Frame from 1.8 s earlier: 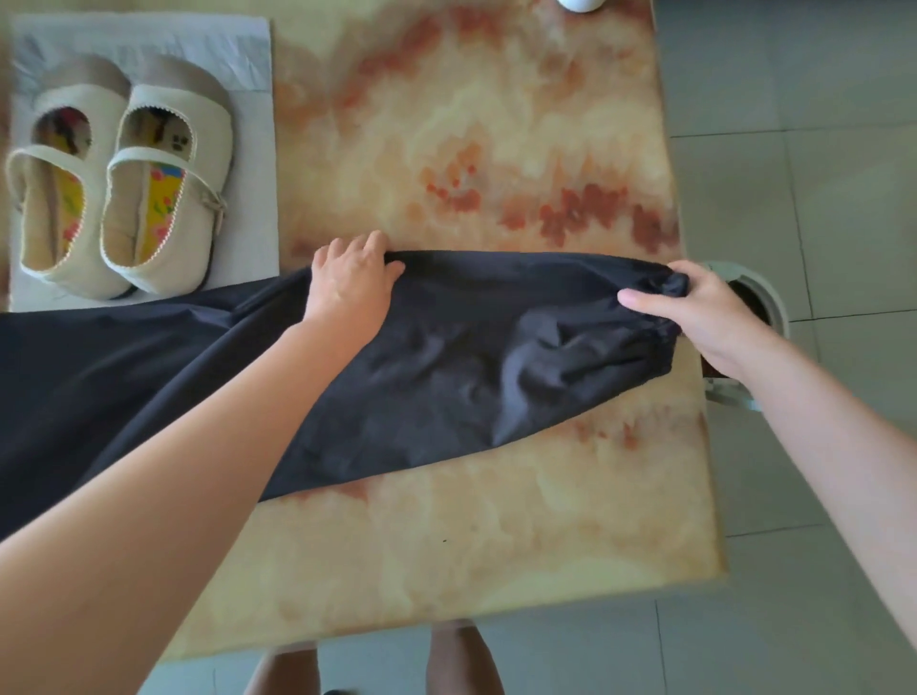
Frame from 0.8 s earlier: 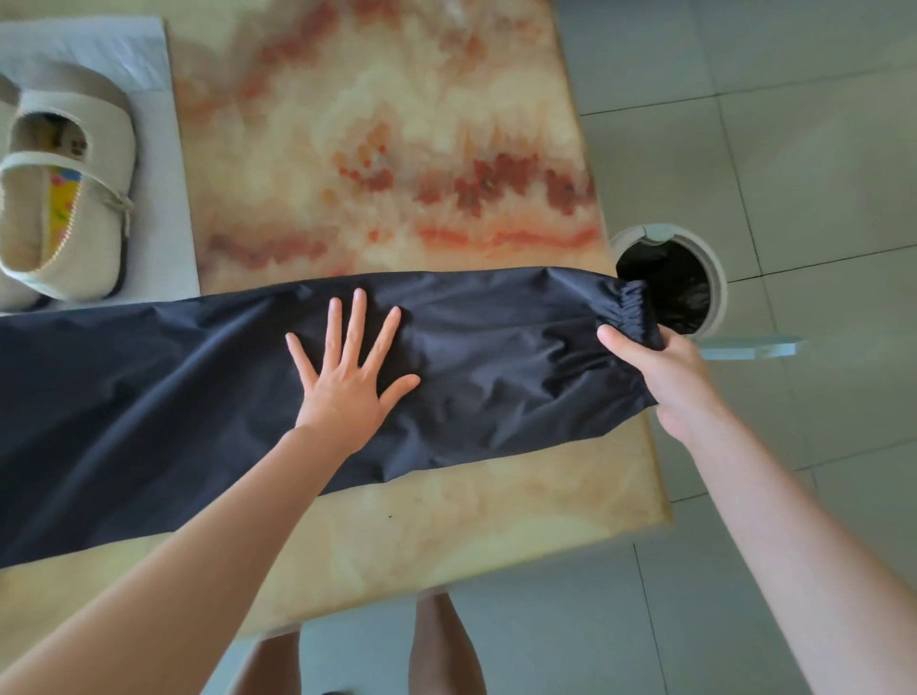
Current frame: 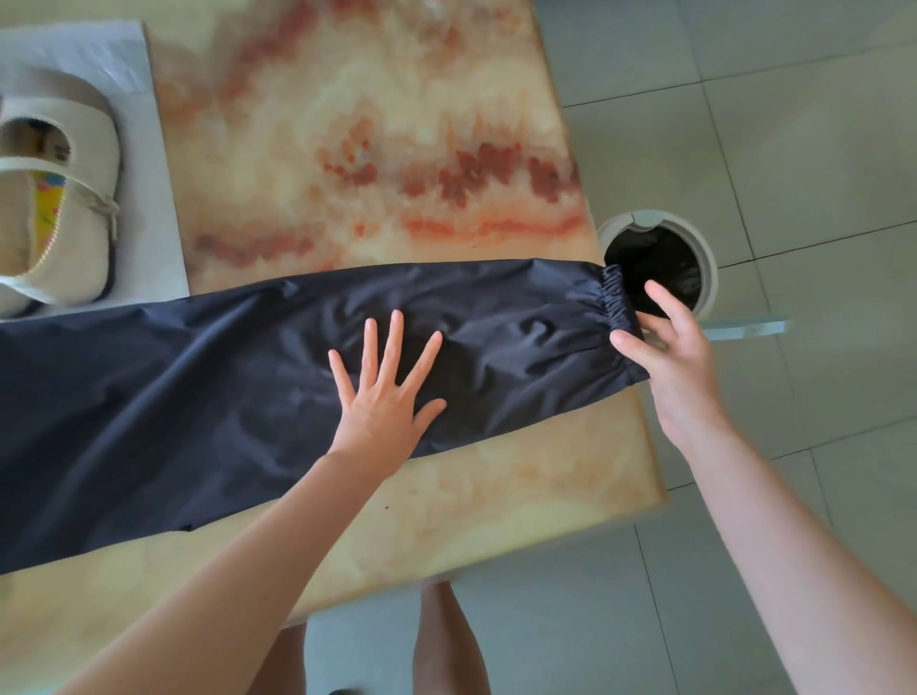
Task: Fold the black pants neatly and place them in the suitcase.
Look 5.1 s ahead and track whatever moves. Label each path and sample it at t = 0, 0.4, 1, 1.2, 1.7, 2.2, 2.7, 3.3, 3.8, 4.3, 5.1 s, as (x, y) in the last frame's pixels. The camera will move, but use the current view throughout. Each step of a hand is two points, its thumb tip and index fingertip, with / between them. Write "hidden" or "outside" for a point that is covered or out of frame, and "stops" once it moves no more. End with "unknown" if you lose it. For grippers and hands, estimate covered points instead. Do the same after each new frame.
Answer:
black pants: (279, 394) (270, 397) (78, 429) (87, 429) (74, 431) (74, 432) (73, 433) (89, 430) outside outside outside
left hand: (437, 400)/(430, 337) (427, 355)/(414, 308) (267, 360)/(247, 332) (280, 361)/(266, 333) (225, 347)/(225, 328) (243, 377)/(216, 332) (219, 370)/(224, 315) (290, 421)/(283, 344) (208, 397)/(206, 340) outside (20, 475)/outside
right hand: (612, 337)/(642, 286) (592, 329)/(646, 269) (277, 443)/(282, 366) (312, 380)/(366, 329) (256, 356)/(258, 336) (307, 420)/(297, 369) (326, 430)/(346, 368) (381, 384)/(427, 306) (307, 391)/(299, 298) outside (97, 441)/(132, 338)

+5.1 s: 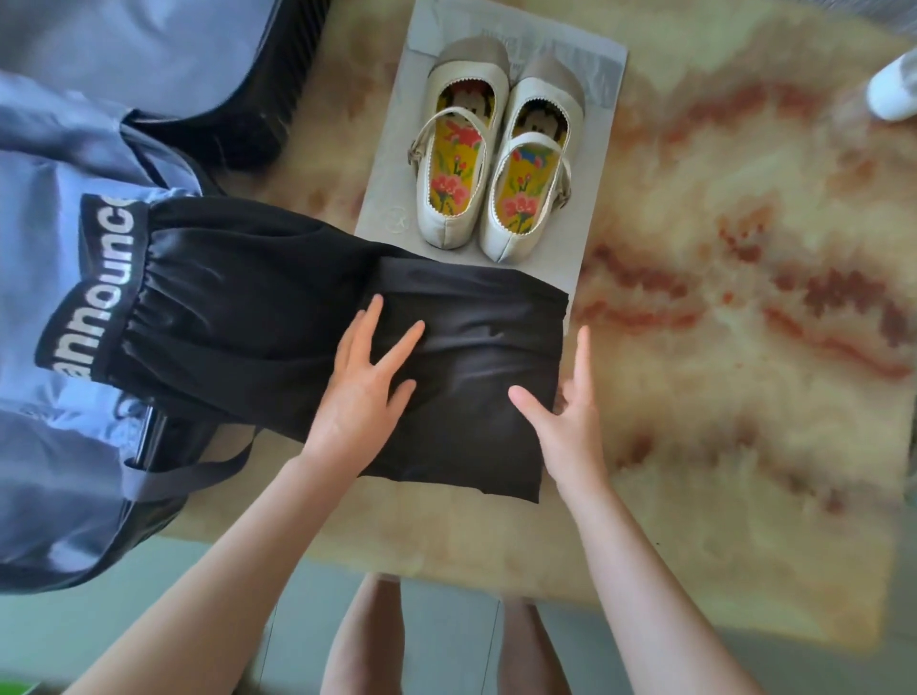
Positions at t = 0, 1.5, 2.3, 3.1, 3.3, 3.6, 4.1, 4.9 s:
black pants: (315, 337) (592, 422) (582, 396) (643, 442) (578, 382) (509, 395) (483, 378) (471, 386)
left hand: (413, 382)/(420, 326) (639, 317)/(637, 298) (621, 474)/(652, 418) (591, 377)/(585, 331) (500, 338)/(509, 296) (402, 341)/(363, 290) (397, 346)/(330, 266) (413, 283)/(382, 225)
right hand: (508, 389)/(578, 322) (754, 352)/(748, 362) (719, 480)/(770, 449) (716, 476)/(864, 401) (542, 422)/(663, 339) (422, 391)/(458, 312) (540, 410)/(621, 360) (548, 404)/(608, 349)

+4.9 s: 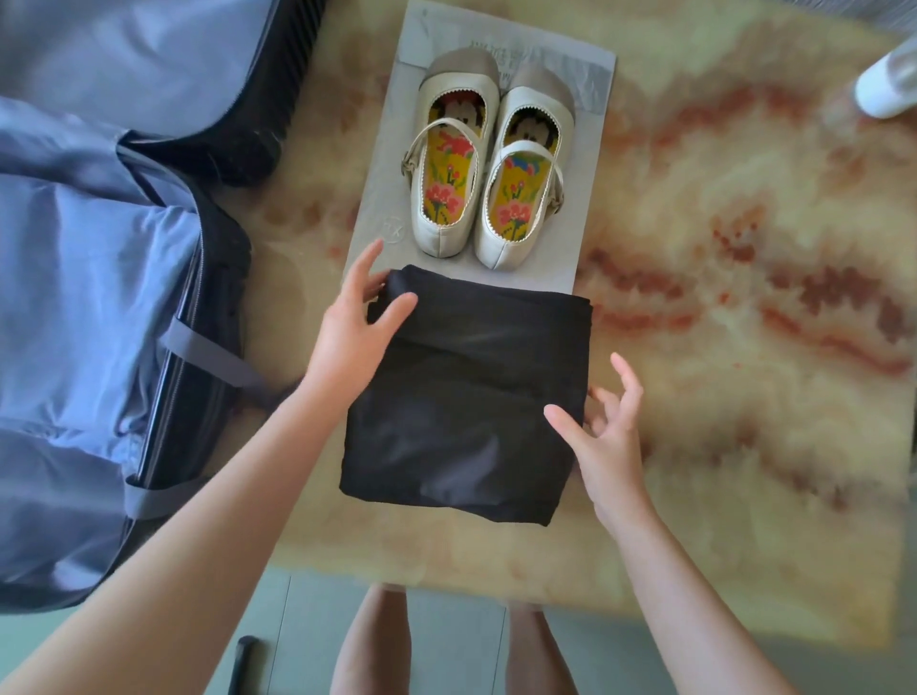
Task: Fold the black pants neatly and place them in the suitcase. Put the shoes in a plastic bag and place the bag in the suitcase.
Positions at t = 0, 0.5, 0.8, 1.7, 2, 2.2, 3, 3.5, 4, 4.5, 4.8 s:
black pants: (470, 394) (469, 391) (467, 397) (461, 391) (477, 390) (476, 394) (403, 398) (64, 300) (118, 299) (56, 306) (56, 306)
left hand: (410, 293)/(378, 237) (392, 256)/(345, 223) (395, 378)/(346, 342) (393, 400)/(342, 325) (407, 413)/(370, 324) (413, 419)/(395, 333) (291, 409)/(269, 309) outside (24, 281)/outside (224, 208)/(244, 161) (408, 199)/(381, 187)
right hand: (547, 409)/(606, 353) (541, 407)/(601, 340) (441, 310)/(450, 246) (524, 332)/(537, 299) (535, 428)/(547, 369) (533, 424)/(533, 356) (464, 423)/(461, 320) (51, 360)/(58, 253) (76, 404)/(90, 250) (418, 233)/(469, 201) (520, 209)/(558, 213)

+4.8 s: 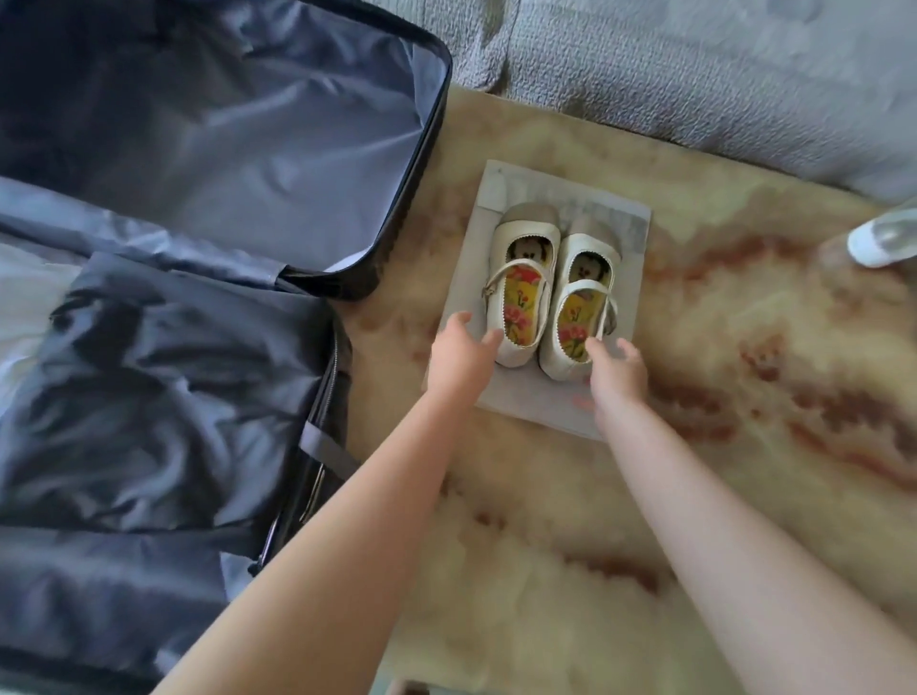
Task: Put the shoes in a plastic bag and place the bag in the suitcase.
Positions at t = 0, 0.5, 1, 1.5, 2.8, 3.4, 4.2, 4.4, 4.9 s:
cream strap shoe: (521, 284) (520, 292) (475, 516) (482, 540) stops
cream strap shoe: (582, 297) (583, 308) (551, 543) (559, 561) (569, 563) (587, 553) (595, 537) (593, 528) (589, 517)
left hand: (499, 326)/(469, 310) (499, 341)/(494, 301) (451, 610)/(449, 546) (432, 547)/(434, 524) (532, 392)/(526, 388) (531, 391)/(536, 393) (531, 407)/(539, 391) (525, 404)/(538, 372) (506, 396)/(559, 385)
right hand: (586, 336)/(614, 337) (584, 373)/(599, 335) (541, 648)/(566, 589) (549, 666)/(574, 609) (593, 599)/(596, 563) (619, 594)/(626, 556) (624, 581)/(629, 537) (623, 570)/(625, 529) (625, 539)/(619, 498)

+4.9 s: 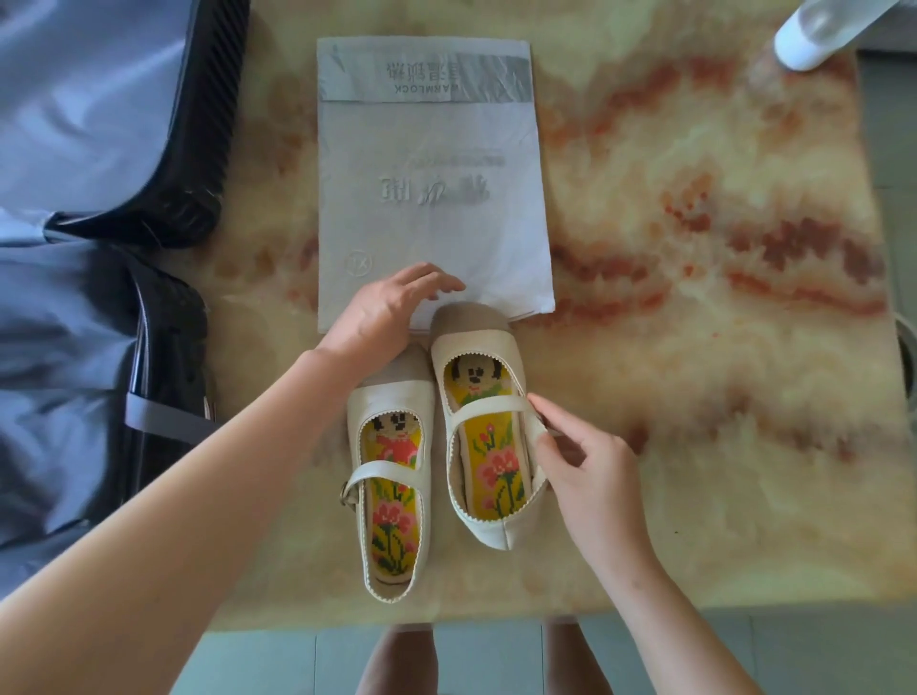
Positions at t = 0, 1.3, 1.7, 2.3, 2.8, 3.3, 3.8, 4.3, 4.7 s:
cream strap shoe: (391, 473) (391, 473) (391, 473) (391, 473) (391, 473) (399, 470) (483, 418) (437, 353) (415, 316)
cream strap shoe: (486, 423) (480, 298) (480, 229) (480, 195) (471, 182) stops
translucent plastic zip bag: (433, 181) (443, 185) (428, 194) (416, 185) (415, 182) (413, 185) (415, 185) (409, 184) (407, 185)
left hand: (400, 315)/(454, 288) (411, 297)/(425, 280) (410, 321)/(424, 301) (384, 338)/(417, 295) (388, 336)/(403, 288) (387, 335)/(368, 288) (381, 329)/(377, 302) (354, 339)/(367, 306) (351, 337)/(358, 302)
right hand: (540, 436)/(527, 394) (512, 386)/(518, 355) (517, 312)/(510, 321) (486, 297)/(525, 281) (501, 342)/(493, 321) (443, 535)/(429, 463) (537, 482)/(519, 419) (495, 399)/(479, 343) (404, 449)/(487, 358)

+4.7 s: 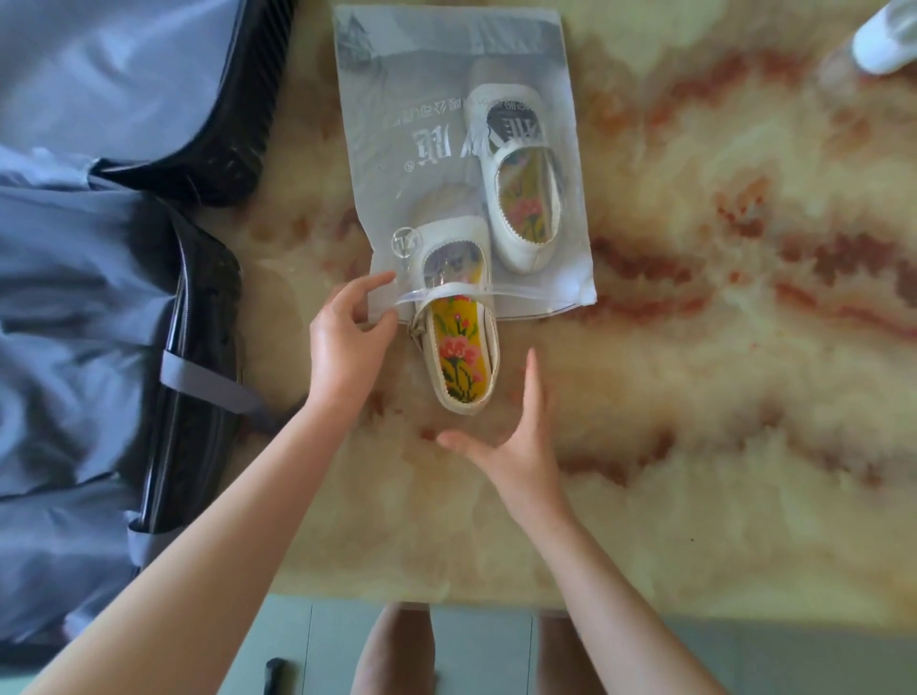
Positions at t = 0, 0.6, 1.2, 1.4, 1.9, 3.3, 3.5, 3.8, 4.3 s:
cream strap shoe: (456, 298) (437, 189) (418, 152) (413, 149) (419, 149) (438, 232) (441, 234) (445, 237) (447, 250)
cream strap shoe: (516, 166) (516, 166) (516, 166) (517, 163) (516, 164) (514, 254) (514, 253) (515, 258) (525, 269)
translucent plastic zip bag: (461, 160) (460, 159) (459, 159) (456, 158) (464, 163) (478, 245) (479, 246) (482, 246) (486, 258)
left hand: (387, 314)/(397, 278) (386, 316)/(390, 257) (386, 320)/(385, 255) (395, 319)/(382, 251) (376, 307)/(346, 296) (590, 424)/(558, 422) (583, 419)/(556, 417) (552, 407)/(500, 418) (410, 407)/(379, 428)
right hand: (434, 432)/(522, 349) (439, 306)/(483, 282) (424, 252)/(466, 224) (423, 312)/(466, 277) (614, 324)/(601, 332) (577, 411)/(570, 409) (580, 408)/(575, 410) (586, 402)/(583, 407) (602, 403)/(599, 407)

